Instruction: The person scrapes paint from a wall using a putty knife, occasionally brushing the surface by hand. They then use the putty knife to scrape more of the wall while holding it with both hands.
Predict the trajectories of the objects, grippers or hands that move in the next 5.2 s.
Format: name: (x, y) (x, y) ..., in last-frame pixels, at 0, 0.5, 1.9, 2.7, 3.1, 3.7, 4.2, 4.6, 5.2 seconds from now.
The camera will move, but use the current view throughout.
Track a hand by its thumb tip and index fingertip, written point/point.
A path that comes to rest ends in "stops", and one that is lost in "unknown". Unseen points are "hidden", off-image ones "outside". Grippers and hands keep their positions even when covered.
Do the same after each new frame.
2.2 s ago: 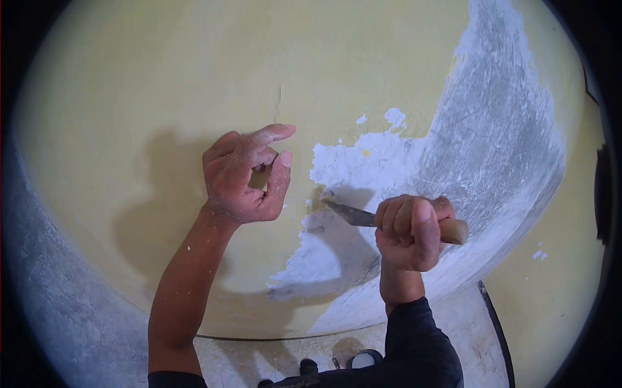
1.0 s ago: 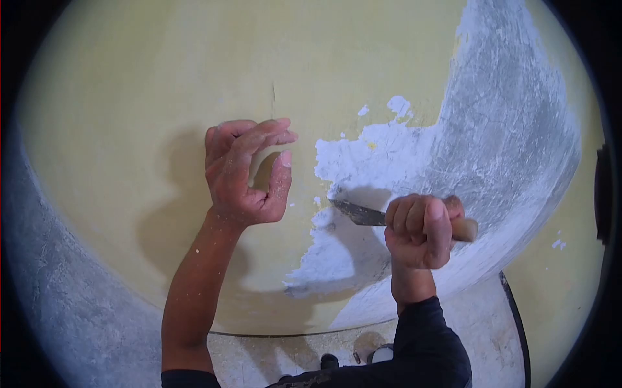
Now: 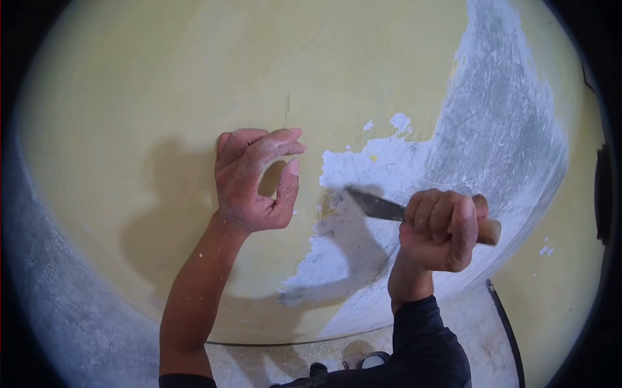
putty knife with wooden handle: (400, 213) (355, 219) (378, 222) (362, 232) (373, 228) (372, 233) (393, 259) (373, 353) (372, 361)
left hand: (288, 161)/(298, 135) (286, 161)/(296, 136) (286, 159)/(293, 134) (285, 159)/(292, 132) (283, 161)/(292, 133) (283, 159)/(288, 129) (297, 170)/(303, 129) (321, 315)/(330, 290) (336, 356)/(331, 348)
right hand: (437, 199)/(444, 214) (391, 200)/(403, 208) (435, 222)/(428, 229) (404, 218)/(402, 243) (422, 222)/(412, 251) (398, 232)/(397, 249) (423, 269)/(413, 281) (413, 346)/(393, 337) (400, 340)/(397, 346)

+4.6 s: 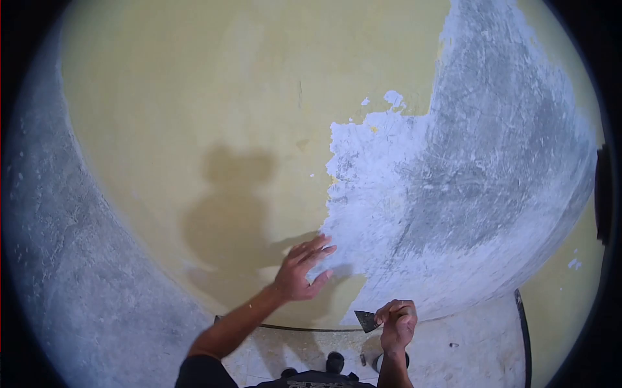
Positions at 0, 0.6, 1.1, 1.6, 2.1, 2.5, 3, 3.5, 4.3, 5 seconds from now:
putty knife with wooden handle: (372, 321) (371, 331) (400, 217) (382, 190) (380, 195) (374, 195) (380, 187) (359, 186) (365, 188) (359, 186)
left hand: (330, 276)/(339, 250) (340, 324)/(338, 317) (327, 277)/(306, 244) (321, 266)/(296, 240) (320, 269)/(296, 241) (319, 272)/(299, 242) stops
right hand: (410, 319)/(395, 310) (401, 313)/(398, 320) (451, 195)/(441, 223) (432, 183)/(421, 210) (424, 190)/(419, 224) (410, 190)/(407, 216) (431, 185)/(425, 213) (399, 177)/(401, 214) (407, 175)/(408, 205) (396, 177)/(400, 208)

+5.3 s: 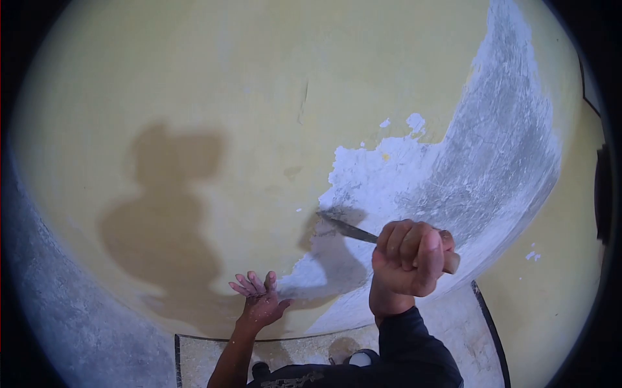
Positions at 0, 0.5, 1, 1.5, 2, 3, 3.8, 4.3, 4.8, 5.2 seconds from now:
putty knife with wooden handle: (374, 240) (387, 236) (363, 242) (360, 247) (379, 245) (367, 252) (379, 356) (342, 366) (355, 270) (361, 257)
left hand: (290, 300)/(267, 273) (289, 301)/(268, 273) (290, 301)/(268, 272) (289, 301)/(267, 274) (288, 301)/(268, 274) (288, 300)/(267, 273) (255, 384)/(254, 371) (294, 233)/(328, 210) (319, 180)/(350, 131) unknown
right hand: (430, 236)/(427, 258) (450, 243)/(430, 259) (417, 234)/(411, 259) (407, 239)/(400, 271) (422, 251)/(410, 275) (373, 253)/(376, 267) (389, 343)/(393, 351) (367, 353)/(369, 364) (411, 263)/(408, 288) (404, 246)/(397, 272)

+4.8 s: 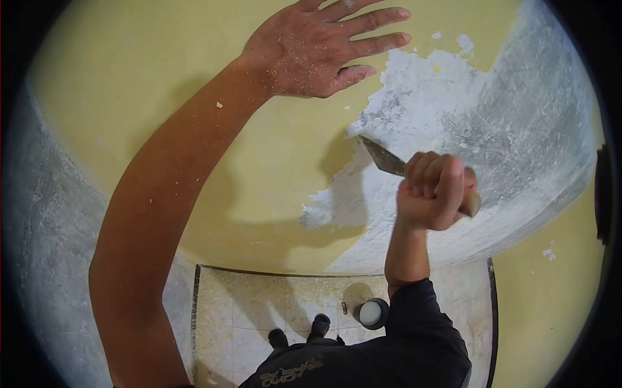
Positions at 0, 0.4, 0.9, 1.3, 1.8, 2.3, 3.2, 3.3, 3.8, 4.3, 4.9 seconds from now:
putty knife with wooden handle: (403, 170) (409, 160) (398, 161) (399, 164) (377, 168) (407, 163) (399, 173) (391, 174) (388, 176) (401, 177) (389, 181)
right hand: (461, 168)/(455, 201) (454, 152)/(443, 184) (448, 153)/(450, 174) (447, 174)/(440, 194) (407, 157)/(409, 175) (431, 153)/(428, 186) (416, 170)/(410, 194) (420, 171)/(418, 192) (420, 180)/(414, 195) (427, 185)/(419, 205) (408, 184)/(408, 207)

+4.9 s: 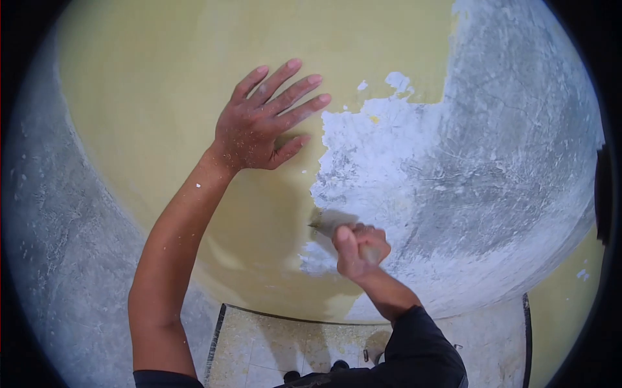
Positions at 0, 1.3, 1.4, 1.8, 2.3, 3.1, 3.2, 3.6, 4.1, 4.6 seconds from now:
putty knife with wooden handle: (334, 234) (415, 374) (412, 376) (411, 374) (404, 365) (353, 274) (347, 253) (324, 229) (341, 232) (337, 230)
left hand: (306, 133)/(326, 98) (363, 321)/(375, 298) (367, 333)/(376, 313) (374, 349)/(377, 331) (356, 340)/(351, 324) (241, 338)/(238, 337) (235, 361)/(231, 356) (235, 354)/(233, 353) (266, 279)/(263, 260) (285, 226)/(281, 201)
right hand: (350, 237)/(359, 257) (440, 354)/(436, 366) (437, 358)/(433, 369) (433, 356)/(430, 367) (424, 345)/(423, 357) (392, 274)/(387, 290) (389, 253)/(382, 270) (363, 223)/(365, 246) (366, 232)/(368, 252) (365, 243)/(369, 257)

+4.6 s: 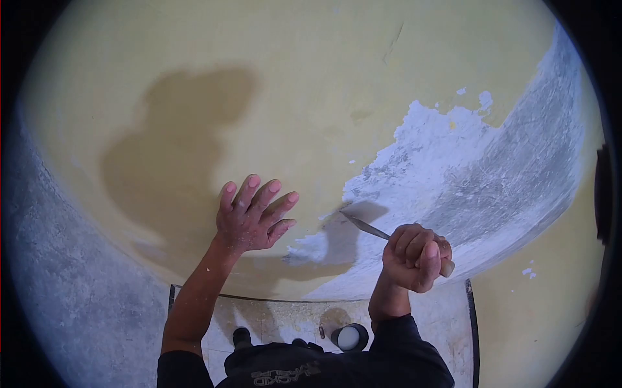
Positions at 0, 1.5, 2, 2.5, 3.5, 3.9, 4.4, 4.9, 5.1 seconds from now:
putty knife with wooden handle: (387, 237) (376, 245) (350, 242) (356, 245) (380, 241) (398, 234) (396, 232) (378, 235) (383, 236)
left hand: (291, 220)/(296, 191) (289, 221)/(293, 190) (285, 220)/(294, 195) (279, 186)/(305, 155) (301, 112)/(317, 54) unknown
right hand: (433, 258)/(419, 266) (399, 254)/(396, 273) (381, 246)/(380, 261) (386, 254)/(385, 268) (415, 251)/(406, 269) (446, 238)/(436, 260) (442, 242)/(431, 263) (431, 241)/(423, 262) (433, 247)/(427, 265)

